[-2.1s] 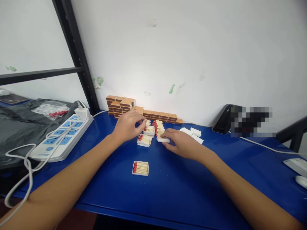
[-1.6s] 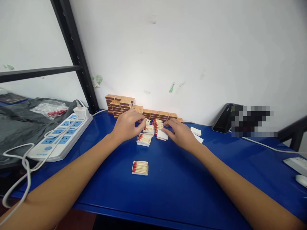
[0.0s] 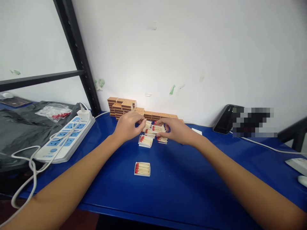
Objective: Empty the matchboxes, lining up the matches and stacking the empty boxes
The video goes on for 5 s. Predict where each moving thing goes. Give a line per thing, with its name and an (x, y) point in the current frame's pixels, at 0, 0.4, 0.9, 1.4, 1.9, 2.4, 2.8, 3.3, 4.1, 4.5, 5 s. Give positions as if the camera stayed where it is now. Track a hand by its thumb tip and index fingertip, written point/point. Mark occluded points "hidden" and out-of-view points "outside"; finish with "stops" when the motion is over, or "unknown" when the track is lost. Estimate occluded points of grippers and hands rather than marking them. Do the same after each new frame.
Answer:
white matchbox tray: (159, 128) (165, 148) (163, 138) (163, 140) (175, 134) (189, 133) stops
white matchbox tray: hidden (151, 132) (151, 132) (151, 132) (151, 132) (151, 132) (151, 132) (151, 131) (151, 132) (150, 149) (150, 149)
left hand: (145, 120)/(144, 124) (146, 121)/(144, 124) (145, 120)/(144, 123) (145, 120)/(144, 123) (145, 120)/(144, 124) (150, 129)/(148, 126) (150, 129)/(148, 124) (151, 133)/(149, 126) (152, 134)/(150, 126) (150, 128)/(148, 119) (148, 125)/(146, 117)
right hand: (158, 135)/(157, 127) (166, 152)/(163, 148) (167, 138)/(163, 134) (164, 143)/(160, 136) (176, 138)/(175, 132) (164, 147)/(162, 141) (161, 141)/(162, 137) (164, 142)/(164, 139) (163, 141)/(163, 141) (164, 133)/(163, 134) (157, 138)/(157, 139)

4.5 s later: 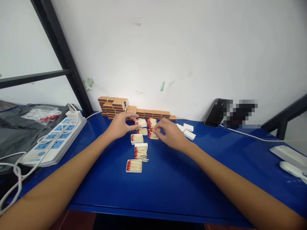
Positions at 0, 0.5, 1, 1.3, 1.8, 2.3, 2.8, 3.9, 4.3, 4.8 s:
white matchbox tray: (180, 128) (180, 128) (180, 128) (180, 128) (180, 128) (180, 128) (178, 128) (197, 132) stops
white matchbox tray: (141, 146) (141, 146) (141, 149) (141, 153) (158, 129) (193, 121) hidden (194, 124) stops
white matchbox tray: hidden hidden (174, 134) (174, 134) (174, 134) (174, 134) (174, 133) (191, 136) stops
right hand: (155, 130)/(155, 131) (147, 135)/(148, 136) (145, 154)/(145, 149) (144, 159)/(146, 151) (162, 135)/(163, 127) (192, 124)/(195, 120) (173, 126)/(175, 120) (142, 160)/(139, 148) (139, 157)/(141, 150) (138, 154)/(139, 151)

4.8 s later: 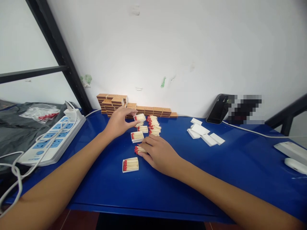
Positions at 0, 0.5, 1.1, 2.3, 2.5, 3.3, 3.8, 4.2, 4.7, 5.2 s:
white matchbox tray: (140, 118) (140, 118) (140, 119) (155, 132) (156, 132) stops
bunch of red-tipped matches: (141, 150) (148, 147) (156, 139) stops
left hand: (139, 121)/(138, 113) (139, 121)/(139, 113) (140, 122)/(139, 113) (154, 137)/(155, 123) (155, 138)/(155, 124) (152, 135)/(153, 132) (152, 134)/(153, 132) (153, 137)/(153, 134) (151, 136)/(152, 132) (155, 142)/(156, 137)
right hand: (139, 153)/(140, 149) (146, 147)/(150, 148) (156, 140)/(157, 140) (157, 138)/(156, 129) (158, 139)/(158, 130) (160, 133)/(161, 135) (162, 131)/(163, 132) (165, 133)/(161, 129) (164, 137)/(157, 129) (164, 137)/(158, 130)

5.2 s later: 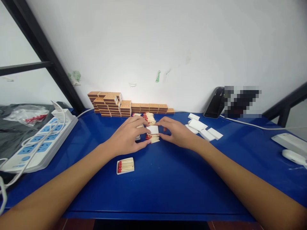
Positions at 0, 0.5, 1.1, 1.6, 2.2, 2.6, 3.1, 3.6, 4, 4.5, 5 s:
white matchbox tray: (153, 130) (160, 120) (170, 120) (200, 121) (200, 126) stops
white matchbox tray: (138, 127) (138, 127) (138, 127) (138, 127) (138, 127) (138, 127) (138, 127) (136, 127) (132, 128) (132, 125) (132, 123)
left hand: (150, 140)/(151, 135) (146, 138)/(147, 124) (140, 133)/(134, 122) (137, 134)/(128, 127) (133, 142)/(128, 132) (132, 141)/(128, 133) (135, 127)/(132, 126) (124, 119)/(121, 121) (122, 124)/(125, 126) (129, 127)/(129, 128) (128, 123)/(125, 125)
right hand: (160, 134)/(154, 127) (166, 126)/(163, 119) (175, 122)/(178, 127) (190, 121)/(198, 120) (158, 141)/(158, 134) (154, 138)/(153, 132) (153, 133)/(152, 130) (141, 131)/(139, 127) (136, 131)/(138, 130) (136, 128)/(140, 131) (136, 119)/(135, 118)

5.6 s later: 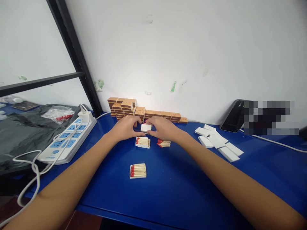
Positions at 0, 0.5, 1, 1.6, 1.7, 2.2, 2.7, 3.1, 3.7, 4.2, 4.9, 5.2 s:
white matchbox tray: (146, 128) (182, 113) (207, 129) (200, 130) stops
white matchbox tray: (142, 142) (142, 142) (142, 142) (142, 142) (141, 145) (142, 158) (142, 158) (142, 158) (142, 158) (142, 158) (142, 157) (143, 150)
white matchbox tray: (143, 146) (143, 146) (143, 146) (143, 146) (144, 144) (146, 138) (146, 136) (145, 134) (145, 133) (176, 113) (243, 146) (243, 146)
left hand: (145, 135)/(140, 126) (146, 133)/(142, 124) (146, 133)/(141, 124) (143, 127)/(139, 122) (143, 126)/(139, 122) (140, 123)/(138, 122) (145, 127)/(141, 126) (145, 128)/(140, 125) (146, 139)/(144, 122) (146, 140)/(145, 119) (143, 125)/(138, 123) (142, 125)/(139, 123)
right hand: (148, 132)/(147, 126) (184, 116)/(186, 111) (209, 120)/(219, 116) (143, 151)/(145, 142) (144, 153)/(147, 146) (149, 143)/(155, 142) (147, 139)/(149, 139) (149, 133)/(149, 127) (148, 137)/(145, 129) (175, 116)/(176, 110) (147, 160)/(147, 153) (148, 152)/(150, 150)

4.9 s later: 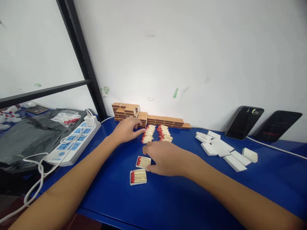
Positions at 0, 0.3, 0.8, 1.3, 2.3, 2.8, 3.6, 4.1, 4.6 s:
white matchbox tray: (143, 162) (144, 155) (144, 146) (145, 142) (152, 132) (174, 135) (236, 145) stops
white matchbox tray: (138, 177) (138, 177) (138, 177) (138, 177) (138, 177) (138, 177) (137, 177) (142, 154) (144, 146)
left hand: (145, 130)/(141, 128) (144, 130)/(141, 128) (143, 129)/(141, 129) (142, 130)/(141, 129) (145, 149)/(151, 120) (145, 148)/(151, 125) (146, 133)/(146, 124) (144, 128)/(145, 122) (143, 127)/(144, 121)
right hand: (148, 166)/(148, 158) (149, 158)/(151, 155) (146, 148)/(148, 149) (147, 143)/(147, 136) (153, 135)/(154, 131) unknown

